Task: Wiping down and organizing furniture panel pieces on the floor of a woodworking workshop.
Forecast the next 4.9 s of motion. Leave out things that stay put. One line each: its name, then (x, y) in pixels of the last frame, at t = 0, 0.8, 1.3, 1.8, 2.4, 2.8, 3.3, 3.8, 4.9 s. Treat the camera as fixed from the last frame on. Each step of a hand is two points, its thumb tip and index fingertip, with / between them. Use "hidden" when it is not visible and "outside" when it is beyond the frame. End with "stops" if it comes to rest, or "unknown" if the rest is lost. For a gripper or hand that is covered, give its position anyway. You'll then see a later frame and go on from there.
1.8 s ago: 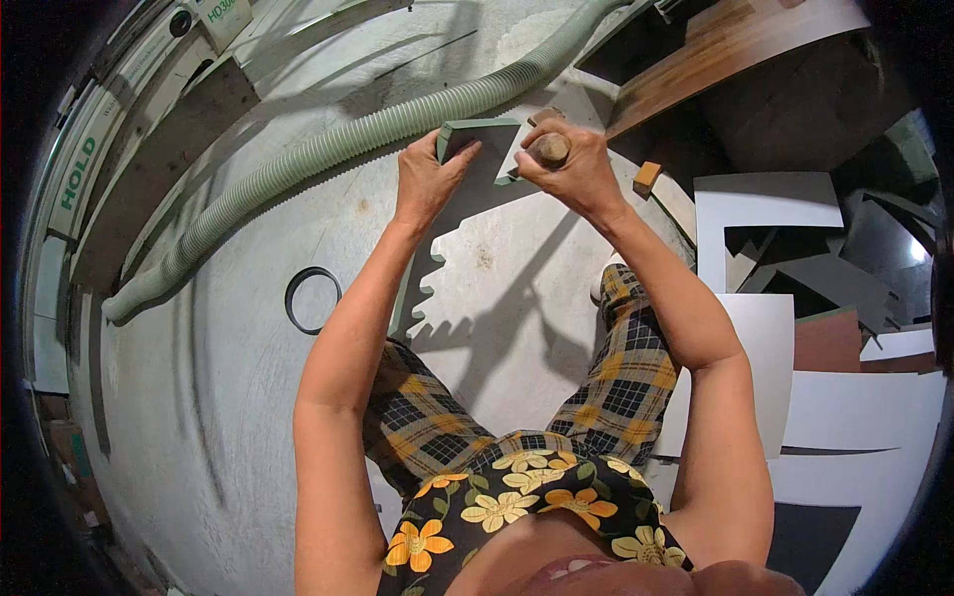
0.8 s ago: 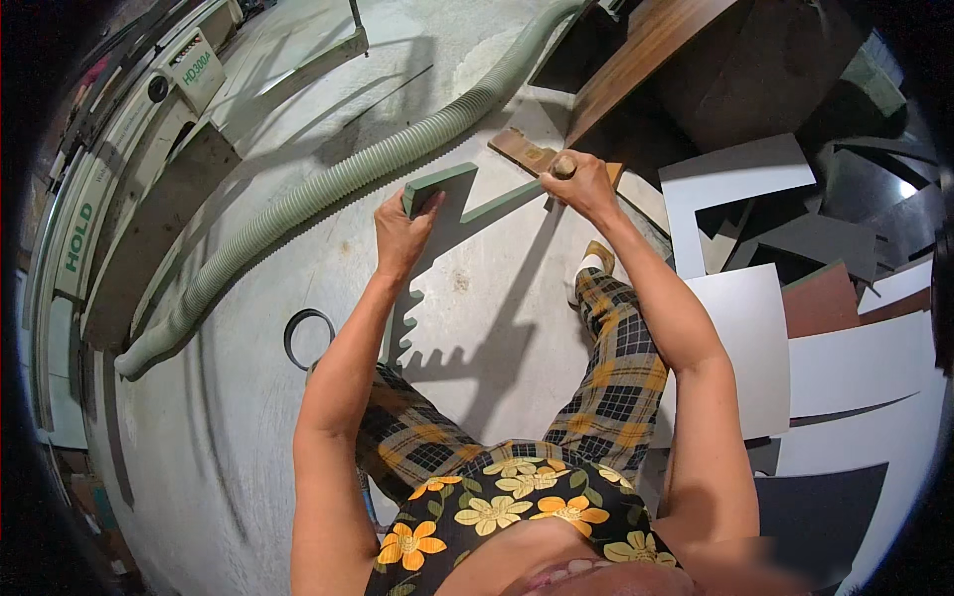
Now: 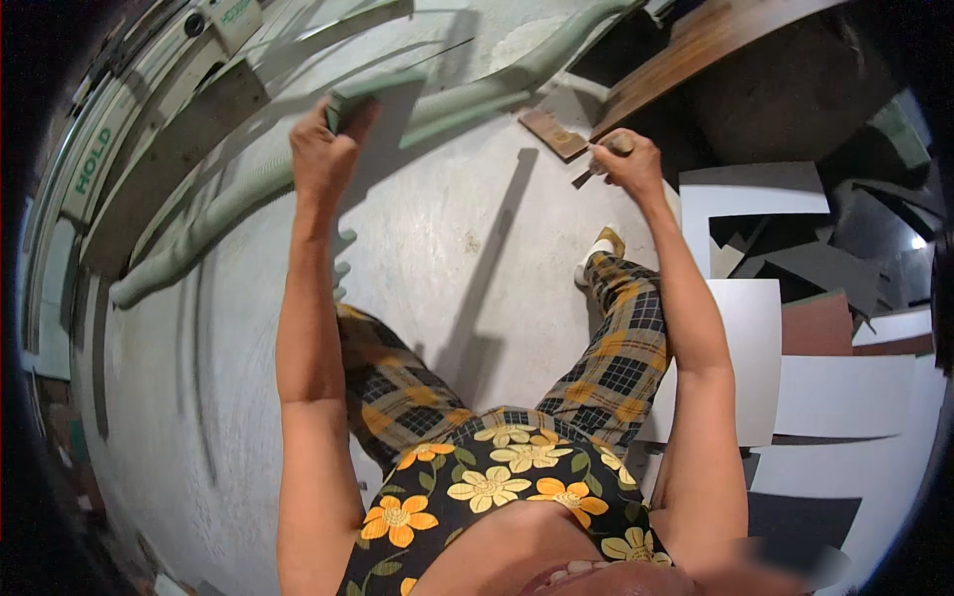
gray L-shaped notched panel with green edges: (376, 142) (201, 371) (232, 417) (274, 405) (288, 450) (302, 459) (239, 426) (184, 377) (584, 175)
wooden-handled chisel: (601, 161) (594, 172) (596, 168) (601, 170) (604, 168) (600, 173) (595, 179) (587, 178) (713, 220)
left hand: (372, 108)/(362, 104) (166, 372)/(160, 372) (207, 422)/(196, 420) (286, 427)/(267, 420) (316, 467)/(304, 444) (341, 481)/(329, 456) (252, 463)/(239, 449) (161, 390)/(154, 376) (490, 247)/(490, 174)
right hand: (597, 146)/(601, 148) (599, 151)/(601, 152) (602, 142)/(604, 143) (608, 143)/(607, 141) (607, 143)/(607, 141) (603, 145)/(602, 141) (593, 160)/(595, 160) (577, 159)/(589, 157) (780, 172)/(753, 163)

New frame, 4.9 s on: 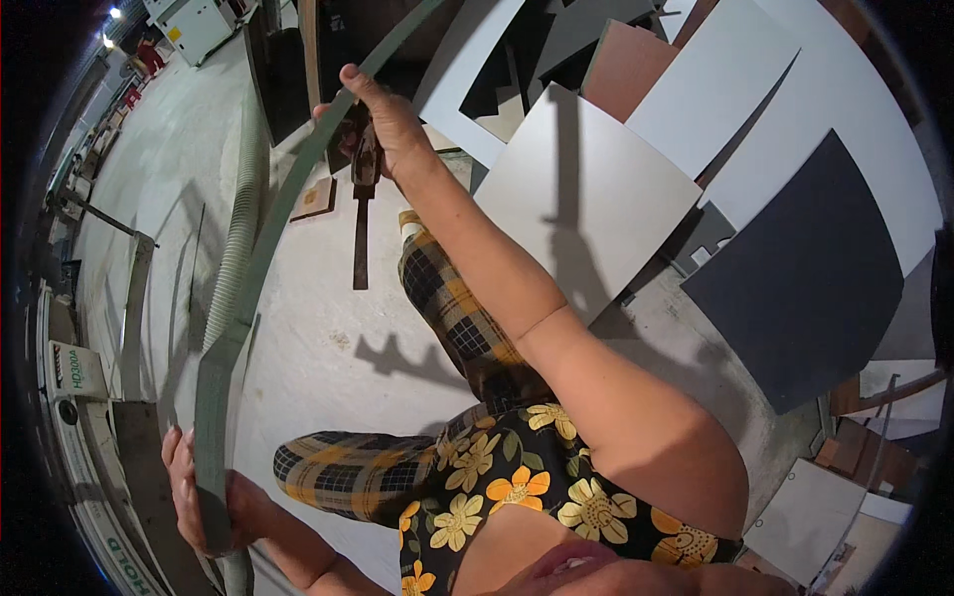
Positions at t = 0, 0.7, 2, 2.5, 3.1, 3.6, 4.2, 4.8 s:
gray L-shaped notched panel with green edges: (231, 335) (383, 144) (708, 293) (693, 276) (658, 352) stops
wooden-handled chisel: (364, 176) (785, 134) (739, 313) (739, 291) (652, 198) (648, 186) (653, 189) (587, 232)
off-white square panel: (584, 197) (584, 197) (584, 197) (584, 197) (584, 197) (529, 204) (449, 247) (387, 349)
left hand: (221, 488)/(177, 483) (282, 251)/(287, 242) (458, 239)/(452, 228) (451, 237)/(446, 225) (445, 249)/(444, 237) (435, 255)/(436, 242) (448, 260)/(441, 246) (449, 239)/(444, 230)

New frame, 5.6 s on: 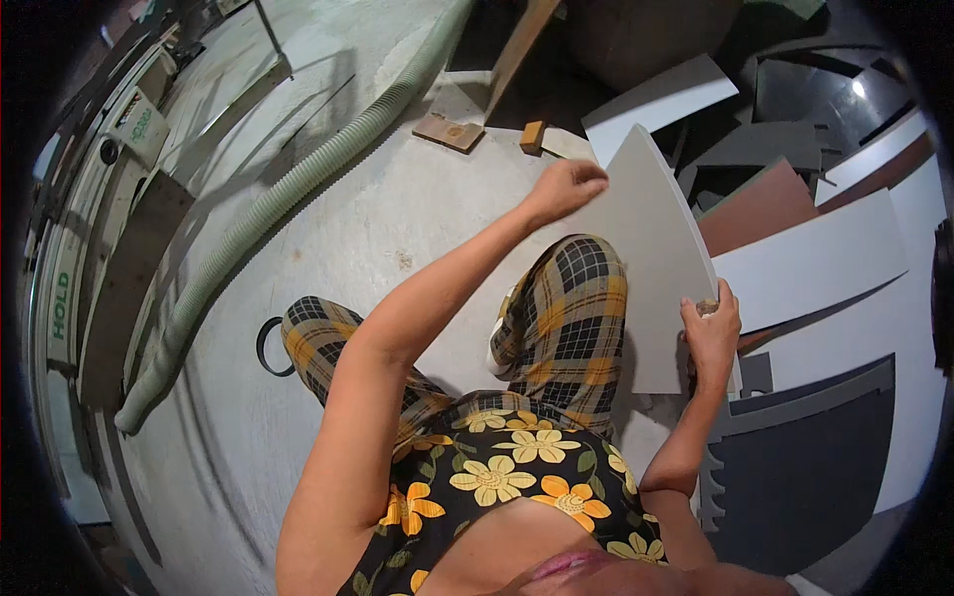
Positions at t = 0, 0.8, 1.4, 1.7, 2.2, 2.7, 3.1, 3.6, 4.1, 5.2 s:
wooden-handled chisel: (699, 328) (680, 387) (700, 448) (693, 438) (701, 436) (724, 320) (628, 182) (557, 152) (561, 135) (642, 142)
off-white square panel: (648, 253) (656, 263) (655, 279) (644, 280) (623, 264) (545, 210) (442, 204) (409, 218) (401, 218) (407, 211)
left hand: (602, 187)/(603, 182) (650, 160)/(619, 119) (634, 149)/(610, 137) (616, 138)/(605, 145) (571, 132)/(572, 147) (412, 101)/(422, 124) (263, 191)/(284, 198) (252, 239)/(274, 249) (260, 236)/(275, 242) (253, 239)/(267, 242)
right hand: (688, 302)/(716, 285) (669, 346)/(704, 312) (700, 413)/(724, 394) (689, 415)/(707, 407) (691, 410)/(705, 413) (709, 286)/(719, 286) (591, 154)/(602, 147) (523, 124)/(526, 115) (520, 113)/(518, 101) (668, 101)/(680, 94)

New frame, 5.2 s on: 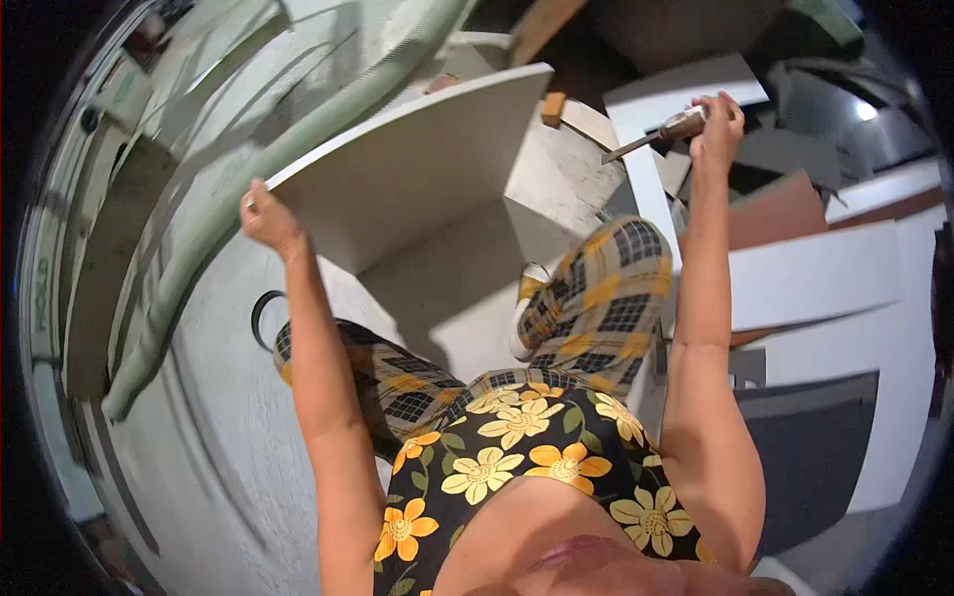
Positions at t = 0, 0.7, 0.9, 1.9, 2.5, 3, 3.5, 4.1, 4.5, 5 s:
off-white square panel: (417, 167) (377, 181) (395, 174) (434, 187) (410, 202) (407, 204) (411, 198) (438, 192) (424, 197) (435, 198)
left hand: (253, 180)/(267, 185) (233, 190)/(250, 198) (238, 193)/(255, 202) (279, 218)/(295, 234) (274, 225)/(278, 223) (279, 221)/(277, 215) (277, 210)/(273, 204) (257, 204)/(258, 198) (256, 212)/(259, 206) (253, 210)/(253, 206)
right hand: (707, 95)/(718, 90) (642, 303)/(633, 297) (605, 345)/(602, 328) (619, 159)/(631, 134) (532, 140)/(536, 121) (532, 144)/(533, 122) (532, 143)/(535, 120) (439, 173)/(445, 145) (429, 186)/(438, 159) (419, 185)/(433, 157)

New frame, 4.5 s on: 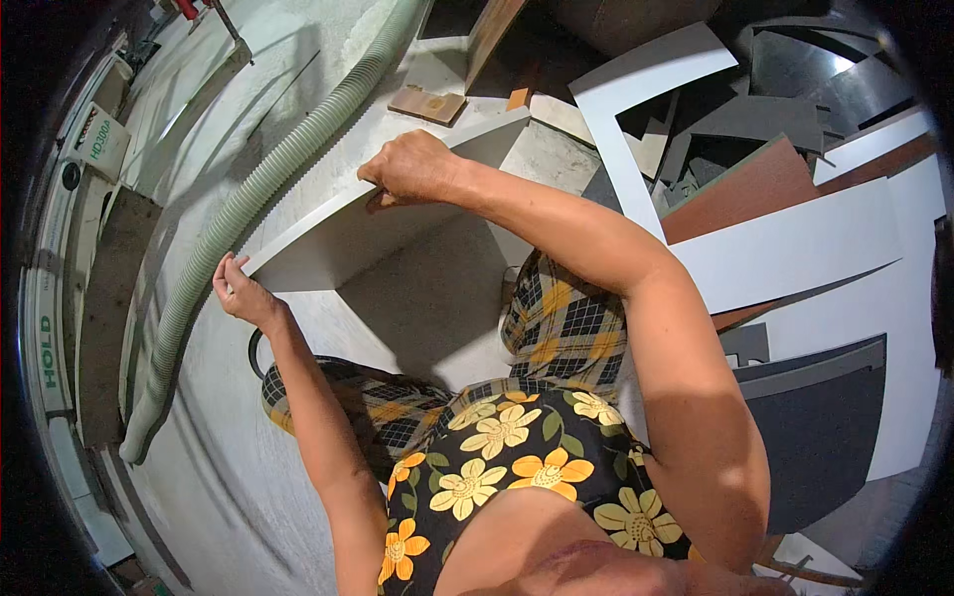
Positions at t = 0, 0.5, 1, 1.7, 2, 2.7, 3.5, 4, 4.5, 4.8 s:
off-white square panel: (380, 221) (387, 219) (392, 203) (619, 160) (671, 195) (681, 188) (693, 216) (653, 235) (644, 243) (644, 243)
left hand: (227, 261)/(229, 254) (224, 259)/(225, 255) (225, 239)/(213, 236) (261, 212)/(258, 199) (261, 216)/(259, 203) (267, 218)/(264, 208) (287, 199)/(281, 193) (298, 198)/(291, 191) (237, 237)/(236, 223) (213, 292)/(214, 276)
right hand: (382, 209)/(385, 181) (372, 210)/(382, 179) (388, 186)/(398, 154) (638, 125)/(662, 117) (693, 165)/(712, 165) (768, 185)/(787, 170) (786, 231)/(797, 213) (747, 254)/(761, 234) (718, 218)/(726, 205) (676, 182)/(676, 168)

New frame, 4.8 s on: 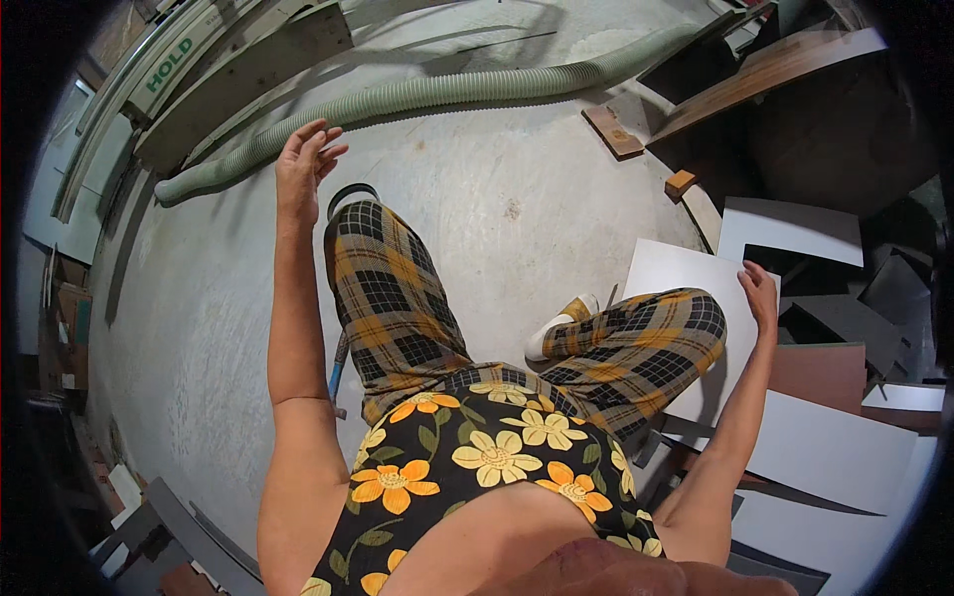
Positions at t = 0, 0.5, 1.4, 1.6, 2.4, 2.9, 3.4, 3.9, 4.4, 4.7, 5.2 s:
light blue cloth: hidden hidden hidden hidden outside outside outside outside (600, 161) (600, 185) (571, 158)
left hand: (315, 137)/(321, 125) (330, 148)/(338, 143) (377, 190)/(346, 186) (384, 168)/(339, 174) (375, 143)/(318, 149) (374, 144)/(316, 151) (373, 145)/(316, 148) (375, 145)/(322, 146) (348, 136)/(336, 147) (373, 117)/(369, 121) (398, 157)/(399, 159)
right hand: (738, 277)/(742, 266) (724, 221)/(723, 206) (534, 12)/(536, 13) outside outside unknown

